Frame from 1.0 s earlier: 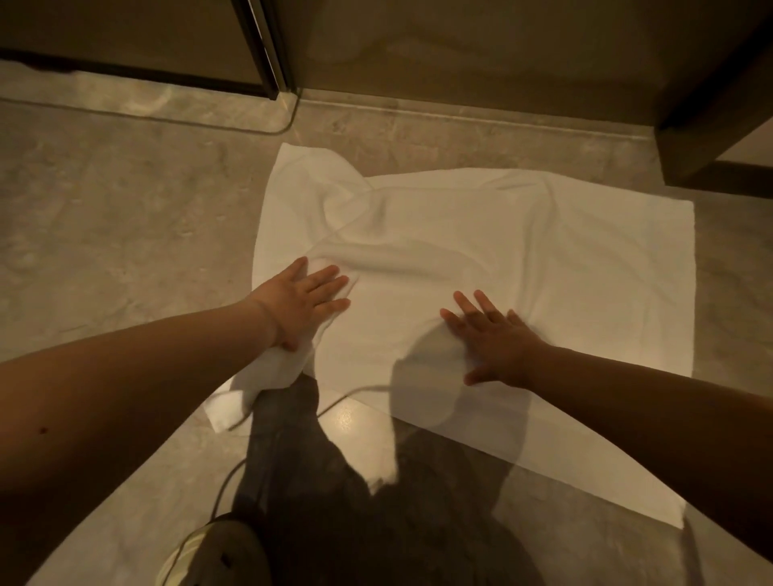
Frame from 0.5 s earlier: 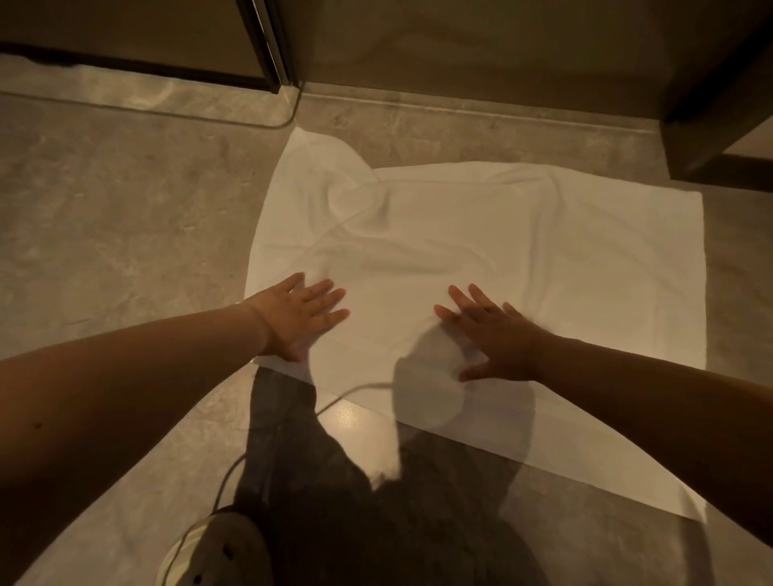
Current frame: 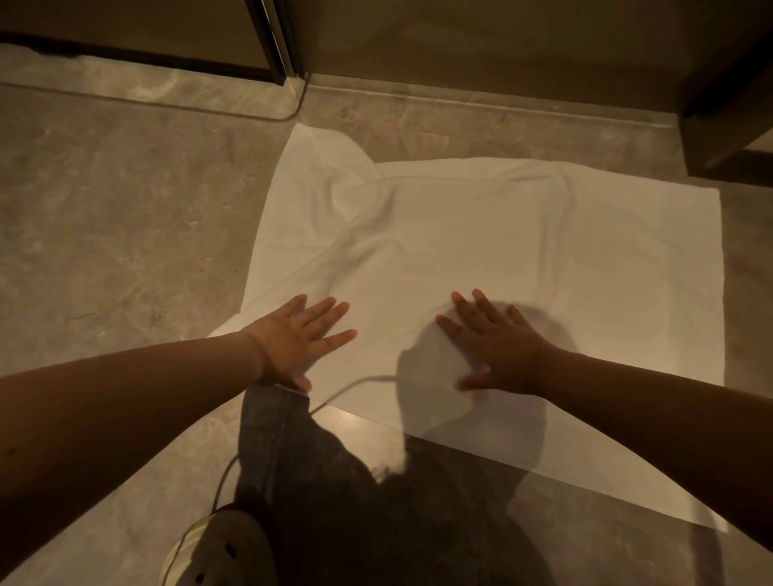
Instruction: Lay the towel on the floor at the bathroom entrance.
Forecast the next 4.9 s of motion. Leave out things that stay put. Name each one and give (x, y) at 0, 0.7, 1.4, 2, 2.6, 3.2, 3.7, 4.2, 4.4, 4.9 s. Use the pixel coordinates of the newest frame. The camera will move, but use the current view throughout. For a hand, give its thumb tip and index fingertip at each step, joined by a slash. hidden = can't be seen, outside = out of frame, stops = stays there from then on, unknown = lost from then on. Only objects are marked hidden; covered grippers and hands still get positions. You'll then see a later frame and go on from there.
white towel: (483, 302) (482, 306) (472, 304) (465, 307) (453, 304) (440, 289) (435, 287) (453, 294) (448, 298) (437, 294)
left hand: (315, 379)/(355, 322) (319, 359)/(332, 282) (308, 301)/(292, 249) (293, 290)/(281, 241) (339, 253)/(316, 190) (350, 250)/(322, 189) (334, 256)/(301, 194) (363, 306)/(364, 242) (383, 343)/(393, 275) (425, 383)/(447, 318)
right hand: (454, 382)/(442, 309) (443, 360)/(444, 284) (425, 350)/(432, 272) (434, 362)/(439, 280) (420, 258)/(437, 204) (395, 201)/(414, 184) (429, 230)/(443, 192) (444, 266)/(462, 223) (463, 295)/(482, 249) (509, 361)/(527, 296)

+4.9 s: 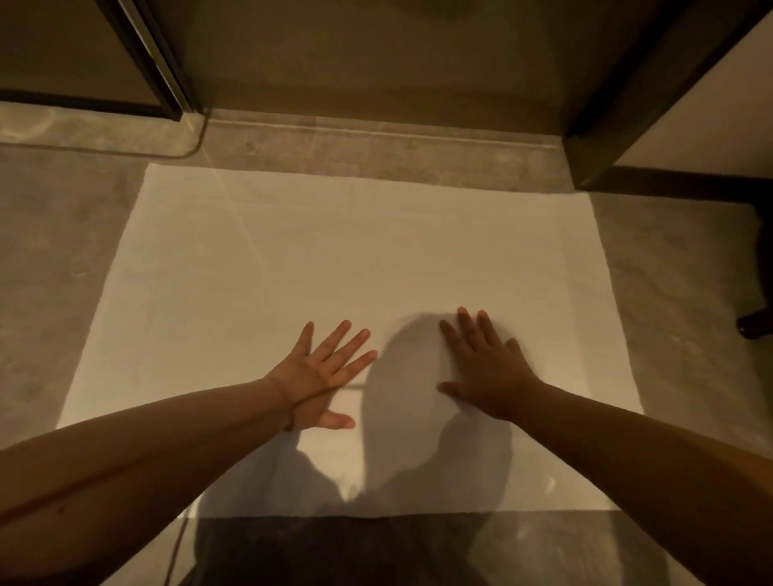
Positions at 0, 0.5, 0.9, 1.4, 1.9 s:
left hand: (355, 418)/(371, 347) (337, 361)/(307, 296) (331, 358)/(308, 292) (326, 353)/(309, 288) (339, 396)/(346, 324)
right hand: (437, 382)/(447, 316) (456, 391)/(487, 318) (454, 388)/(486, 315) (445, 380)/(481, 311) (425, 396)/(432, 312)

